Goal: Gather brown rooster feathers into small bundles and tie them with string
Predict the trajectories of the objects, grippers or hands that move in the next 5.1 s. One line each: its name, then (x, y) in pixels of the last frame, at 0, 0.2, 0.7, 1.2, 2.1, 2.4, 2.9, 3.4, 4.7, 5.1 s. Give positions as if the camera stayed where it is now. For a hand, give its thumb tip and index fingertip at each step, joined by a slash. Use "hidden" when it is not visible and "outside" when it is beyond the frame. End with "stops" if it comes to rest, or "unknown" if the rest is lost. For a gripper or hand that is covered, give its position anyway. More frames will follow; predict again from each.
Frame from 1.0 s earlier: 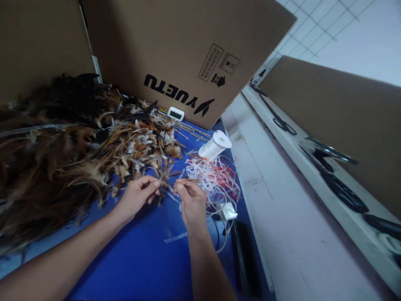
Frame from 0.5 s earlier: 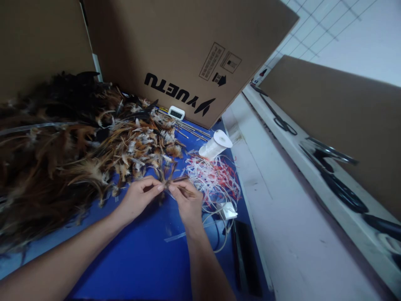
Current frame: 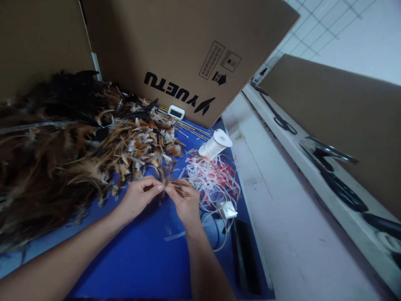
small bundle of brown feathers: (165, 179) (165, 179) (165, 179) (162, 180) (155, 167) (157, 168) (158, 169) (160, 171) (164, 178) (164, 181)
long curved brown feather: hidden hidden hidden hidden (169, 200) (178, 188) (179, 182) (182, 176) (200, 178) (175, 186)
left hand: (164, 185)/(163, 191) (165, 186)/(163, 193) (166, 187)/(165, 193) (164, 183)/(163, 187) (154, 172)/(150, 178) (155, 173)/(151, 179) (156, 174)/(152, 180) (157, 175)/(154, 181) (161, 181)/(161, 186) (164, 184)/(162, 191)
right hand: (168, 187)/(166, 186) (167, 187)/(166, 186) (167, 188)/(166, 186) (159, 194)/(159, 188) (162, 199)/(160, 199) (179, 189)/(174, 190) (179, 185)/(176, 188) (179, 182)/(184, 176) (196, 180)/(195, 176) (162, 193)/(166, 192)

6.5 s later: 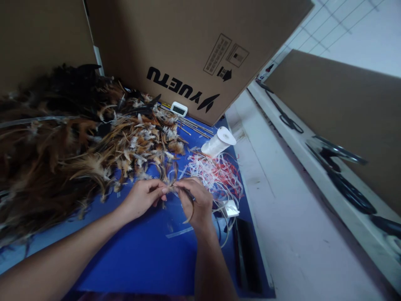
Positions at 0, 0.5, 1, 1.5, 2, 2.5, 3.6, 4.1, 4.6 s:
small bundle of brown feathers: (168, 181) (168, 181) (168, 180) (165, 174) (171, 178) (171, 180) (169, 178) (163, 169) (161, 169)
long curved brown feather: (190, 198) (188, 197) (184, 186) (177, 181) (185, 190) (186, 188) hidden hidden hidden
brown rooster feather: hidden hidden hidden hidden hidden hidden (166, 203) (165, 198) (166, 186)
left hand: (169, 188)/(166, 197) (169, 189)/(166, 197) (166, 186)/(165, 193) (159, 179)/(160, 181) (163, 186)/(165, 187) (170, 189)/(168, 198) (169, 186)/(166, 192) (160, 173)/(156, 176) (160, 173)/(156, 176)
right hand: (181, 188)/(173, 185) (177, 188)/(172, 186) (179, 186)/(178, 179) (170, 186)/(169, 186) (170, 186)/(165, 191) (172, 186)/(172, 197) (173, 187)/(174, 181) (169, 190)/(169, 193) (168, 190)/(167, 194)

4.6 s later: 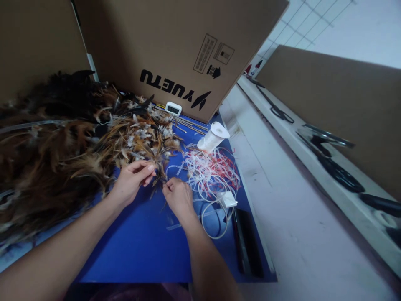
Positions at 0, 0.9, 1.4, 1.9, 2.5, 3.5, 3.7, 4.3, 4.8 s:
small bundle of brown feathers: (157, 164) (160, 163) (163, 167) (164, 169) (169, 175) (154, 158) (153, 158) (153, 159) (156, 161)
brown rooster feather: (164, 181) (165, 180) (173, 173) (173, 174) (177, 176) hidden hidden hidden hidden
left hand: (156, 167)/(153, 171) (158, 169)/(156, 175) (161, 173)/(160, 179) (163, 176)/(163, 180) (162, 179)/(166, 180) (150, 163)/(150, 168) (149, 162)/(149, 166) (151, 162)/(151, 167) (153, 166)/(153, 171)
right hand: (167, 185)/(166, 189) (170, 185)/(169, 180) (173, 177)/(176, 175) (170, 176)/(172, 177) (166, 178)/(170, 180) (171, 189)/(169, 192) (167, 193)/(166, 193) (171, 188)/(171, 191) (174, 184)/(178, 180)

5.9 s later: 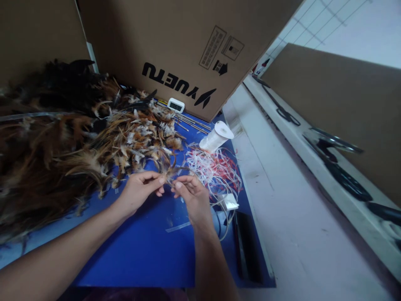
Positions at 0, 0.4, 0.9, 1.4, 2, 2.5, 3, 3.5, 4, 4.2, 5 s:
small bundle of brown feathers: (169, 171) (167, 171) (166, 169) (168, 177) (169, 180) (170, 179) (170, 179) (169, 177) (164, 173) (159, 167) (157, 162)
left hand: (166, 179)/(165, 186) (165, 178)/(163, 185) (165, 177)/(163, 183) (168, 183)/(165, 190) (167, 185)/(168, 191) (167, 185)/(169, 190) (168, 186)/(169, 190) (168, 186)/(169, 191) (160, 177)/(158, 186) (153, 171)/(153, 180) (150, 166)/(152, 170)
right hand: (176, 182)/(178, 181) (174, 186)/(168, 185) (182, 184)/(180, 183) (179, 183)/(181, 182) (175, 185)/(175, 184) (173, 186)/(173, 186) (173, 186)/(173, 185) (172, 184)/(173, 185) (178, 182)/(178, 182) (180, 181)/(177, 181) (178, 179)/(174, 181)

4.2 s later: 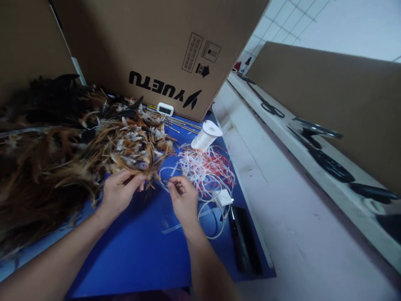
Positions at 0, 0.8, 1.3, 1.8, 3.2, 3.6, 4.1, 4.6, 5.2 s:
small bundle of brown feathers: (149, 171) (146, 166) (153, 166) (152, 167) (157, 172) (157, 171) (157, 173) (149, 166) (151, 166)
brown feather with fluffy base: hidden (163, 177) (164, 176) (156, 180) (159, 185) (159, 186) (156, 189) (155, 186) (160, 181)
left hand: (144, 175)/(145, 183) (140, 170)/(142, 174) (149, 175)/(150, 178) (150, 175)/(150, 178) (152, 179)/(153, 181) (152, 179)/(153, 181) (154, 180)/(155, 183) (148, 173)/(149, 175) (149, 174)/(150, 177)
right hand: (171, 183)/(168, 183) (170, 181)/(167, 183) (169, 181)/(169, 183) (166, 187)/(163, 189) (161, 188)/(167, 180) (162, 189)/(164, 182) (157, 189)/(158, 189) (157, 191)/(161, 186) (162, 187)/(165, 187)

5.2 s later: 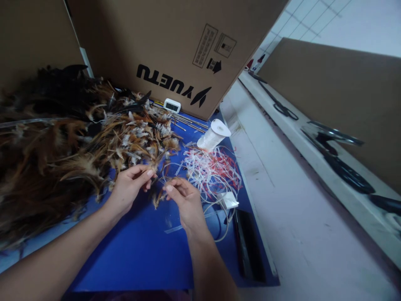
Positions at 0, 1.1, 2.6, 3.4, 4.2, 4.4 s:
small bundle of brown feathers: (157, 164) (168, 178) (168, 178) (155, 166) stops
brown feather with fluffy base: (165, 180) (177, 184) hidden hidden hidden hidden
left hand: (155, 172)/(155, 175) (164, 186)/(164, 190) (163, 185)/(164, 190) (153, 173)/(151, 179) stops
right hand: (167, 186)/(170, 187) (171, 185)/(171, 185) (168, 185)/(168, 187) (182, 183)/(177, 181) (172, 193)/(167, 196) (177, 189)/(171, 191)

